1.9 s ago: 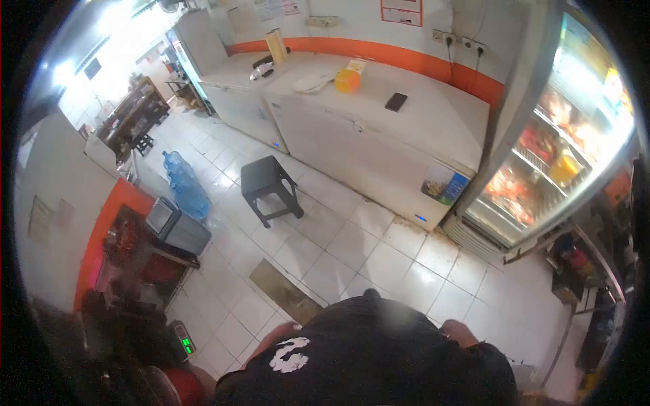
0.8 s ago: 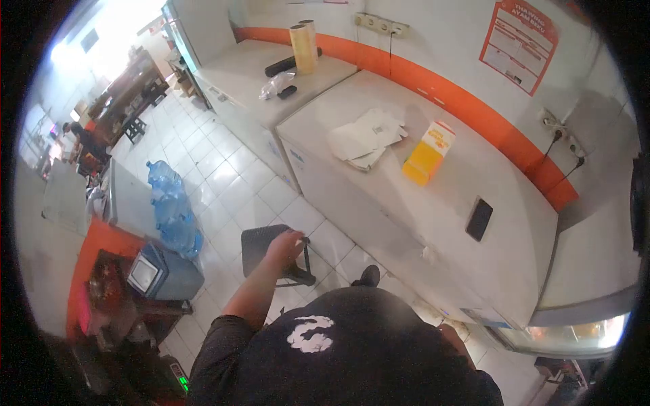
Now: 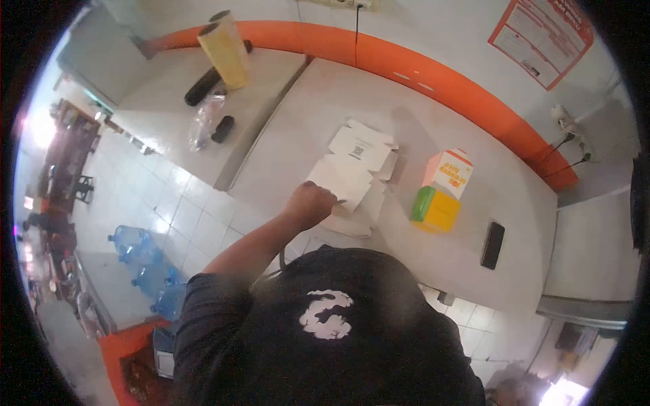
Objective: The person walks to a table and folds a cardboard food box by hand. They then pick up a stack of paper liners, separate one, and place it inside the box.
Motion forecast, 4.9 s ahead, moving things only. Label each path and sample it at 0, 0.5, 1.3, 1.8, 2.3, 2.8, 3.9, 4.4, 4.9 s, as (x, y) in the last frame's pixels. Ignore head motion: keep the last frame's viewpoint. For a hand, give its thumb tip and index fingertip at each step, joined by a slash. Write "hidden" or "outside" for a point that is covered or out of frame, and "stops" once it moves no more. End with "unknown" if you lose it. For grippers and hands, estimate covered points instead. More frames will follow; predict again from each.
printed cardboard food box: (351, 165) (373, 175) (325, 141) (299, 119) (335, 208) (346, 207) (403, 236) (465, 299) (472, 299)
printed cardboard food box: hidden (379, 186) (387, 179) (358, 185) (356, 172) stops
left hand: (324, 205)/(325, 203) (359, 181)/(356, 174) (294, 121)/(302, 116) (260, 118)/(263, 110) (294, 180)/(300, 166) (320, 222)/(348, 151) (388, 231)/(391, 222) (476, 311)/(487, 308) (475, 317)/(486, 298)
right hand: (425, 303)/(429, 298) (348, 197)/(372, 165) (407, 195)/(421, 175) (384, 226)/(413, 212) (300, 217)/(310, 191) (319, 224)/(327, 207) (423, 259)/(434, 233) (487, 311)/(490, 299) (496, 311)/(511, 290)

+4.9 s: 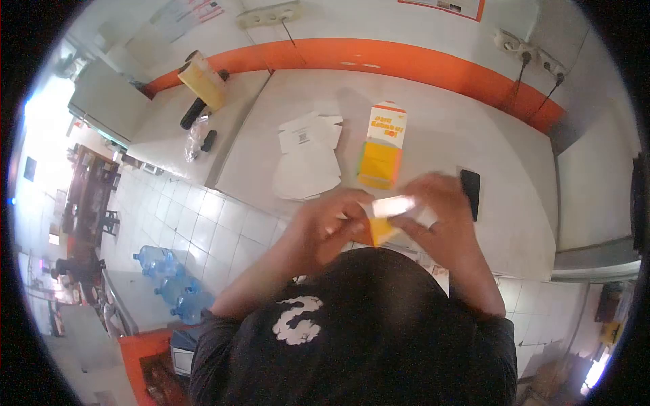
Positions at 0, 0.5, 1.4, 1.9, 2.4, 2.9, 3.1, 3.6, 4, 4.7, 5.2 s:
printed cardboard food box: (384, 221) (360, 225) (383, 219) (393, 220) (382, 196) (376, 204) (369, 199) (382, 224) (370, 242) (374, 224) (369, 146)
left hand: (357, 224)/(364, 199) (306, 199)/(303, 189) (363, 224)/(375, 205) (388, 220)/(386, 201) (360, 197)/(363, 175) (365, 208)/(356, 201) (354, 196)/(347, 189) (373, 221)/(377, 216) (372, 232)/(366, 227) (368, 240)/(374, 241) (325, 197)/(340, 182)
right hand: (400, 222)/(399, 186) (419, 239)/(385, 218) (403, 215)/(407, 207) (406, 218)/(410, 210) (419, 206)/(427, 177) (408, 211)/(407, 214) (405, 211)/(400, 210) (403, 224)/(394, 216) (397, 238)/(387, 235) (401, 246)/(398, 249) (416, 209)/(451, 154)

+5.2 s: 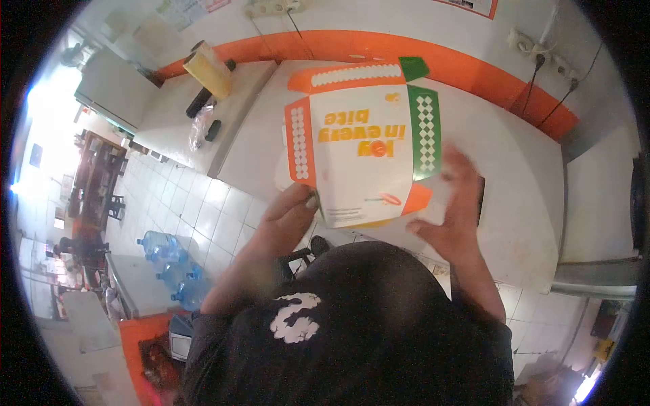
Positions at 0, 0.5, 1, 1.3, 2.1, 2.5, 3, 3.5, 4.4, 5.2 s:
printed cardboard food box: (362, 147) (368, 172) (372, 253) (368, 255) (362, 197) (350, 181) (303, 161) (245, 157) (209, 149) (216, 160)
left hand: (313, 198)/(330, 183) (350, 210)/(329, 163) (343, 250)/(363, 233) (357, 251)/(364, 240) (341, 204)/(341, 164) (344, 200)/(350, 185) (293, 170)/(302, 158) (240, 148)/(237, 142) (206, 149)/(200, 146) (216, 156)/(221, 147)
right hand: (406, 216)/(449, 159) (391, 229)/(384, 201) (399, 238)/(399, 225) (384, 246)/(383, 244) (385, 242)/(373, 217) (380, 198)/(385, 160) (317, 147)/(322, 137) (256, 158)/(257, 149) (219, 152)/(220, 137) (220, 167)/(222, 150)

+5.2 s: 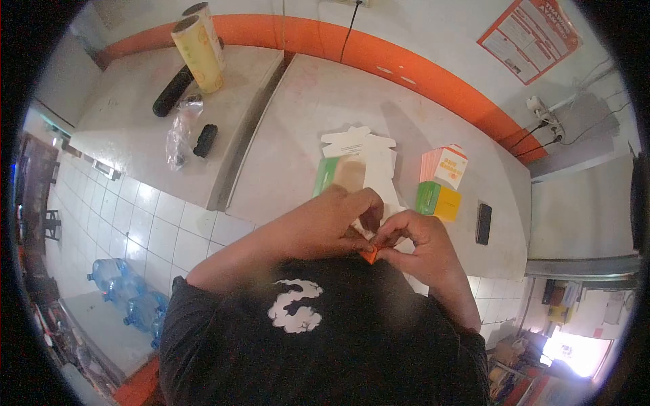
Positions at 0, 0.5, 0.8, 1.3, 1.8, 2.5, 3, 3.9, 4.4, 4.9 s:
printed cardboard food box: (368, 244) (381, 210) (393, 214) (386, 215) (395, 226) (436, 217) (406, 238) (431, 224) (469, 215) (461, 187)
left hand: (370, 238)/(374, 223) (365, 196)/(378, 179) (367, 216)/(380, 204) (371, 223)/(378, 206) (382, 243)/(385, 216) (422, 242)/(427, 216) (406, 262)/(419, 239) (404, 230)/(402, 218) (443, 236)/(442, 207) (450, 192)/(444, 175)
right hand: (381, 255)/(383, 231) (394, 220)/(406, 184) (391, 224)/(400, 198) (412, 217)/(414, 214) (401, 238)/(407, 235) (438, 247)/(449, 244) (410, 243)/(414, 224) (437, 230)/(432, 219) (461, 248)/(468, 222) (459, 200)/(466, 187)

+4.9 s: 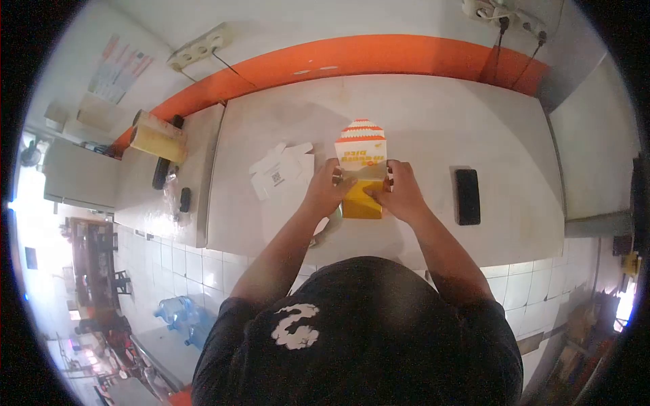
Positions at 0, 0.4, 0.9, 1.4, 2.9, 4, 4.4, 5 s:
printed cardboard food box: (362, 173) (366, 166) (362, 168) (341, 171) (233, 214) stops
printed cardboard food box: (285, 190) (285, 190) (288, 192) (290, 196) (247, 252) (209, 260) (223, 255) (216, 270)
stack of folded food boxes: (362, 188) (365, 176) (362, 174) (348, 176) (251, 208) stops
left hand: (353, 182)/(343, 164) (357, 170)/(344, 152) (311, 234)/(304, 210) (285, 245)/(288, 234) (212, 265)/(222, 244) (176, 265)/(169, 263) (188, 266)/(189, 249) (175, 274)/(176, 267)
right hand: (372, 188)/(385, 166) (377, 167)/(388, 145) (343, 191)/(349, 162) (337, 200)/(339, 169) (207, 264)/(195, 243) (182, 272)/(182, 260) (206, 268)/(202, 240) (201, 270)/(201, 259)

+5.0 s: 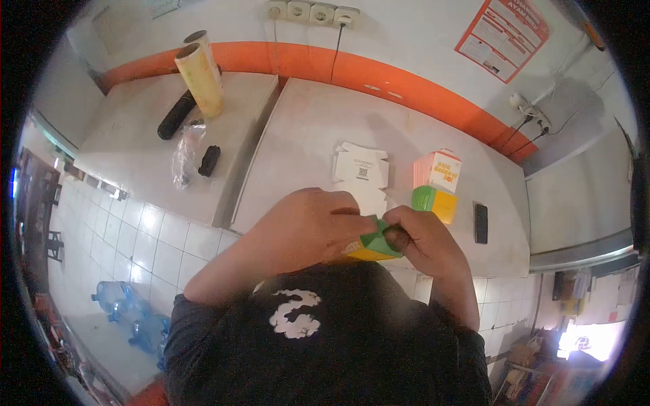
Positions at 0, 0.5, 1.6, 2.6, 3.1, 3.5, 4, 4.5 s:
printed cardboard food box: (374, 244) (363, 238) (368, 249) (380, 246) (383, 255) (371, 251) (364, 165) (372, 237)
left hand: (348, 241)/(365, 229) (348, 246)/(354, 232) (358, 245)/(367, 223) (377, 241)/(379, 236) (372, 249)/(377, 247) (373, 242)/(371, 235) (347, 232)/(354, 185) (356, 231)/(369, 208)
right hand: (387, 238)/(385, 224) (378, 235)/(380, 230) (372, 248)/(377, 220) (395, 250)/(393, 237) (395, 249)/(398, 235) (391, 255)/(394, 245) (386, 240)/(413, 181) (376, 235)/(379, 210)

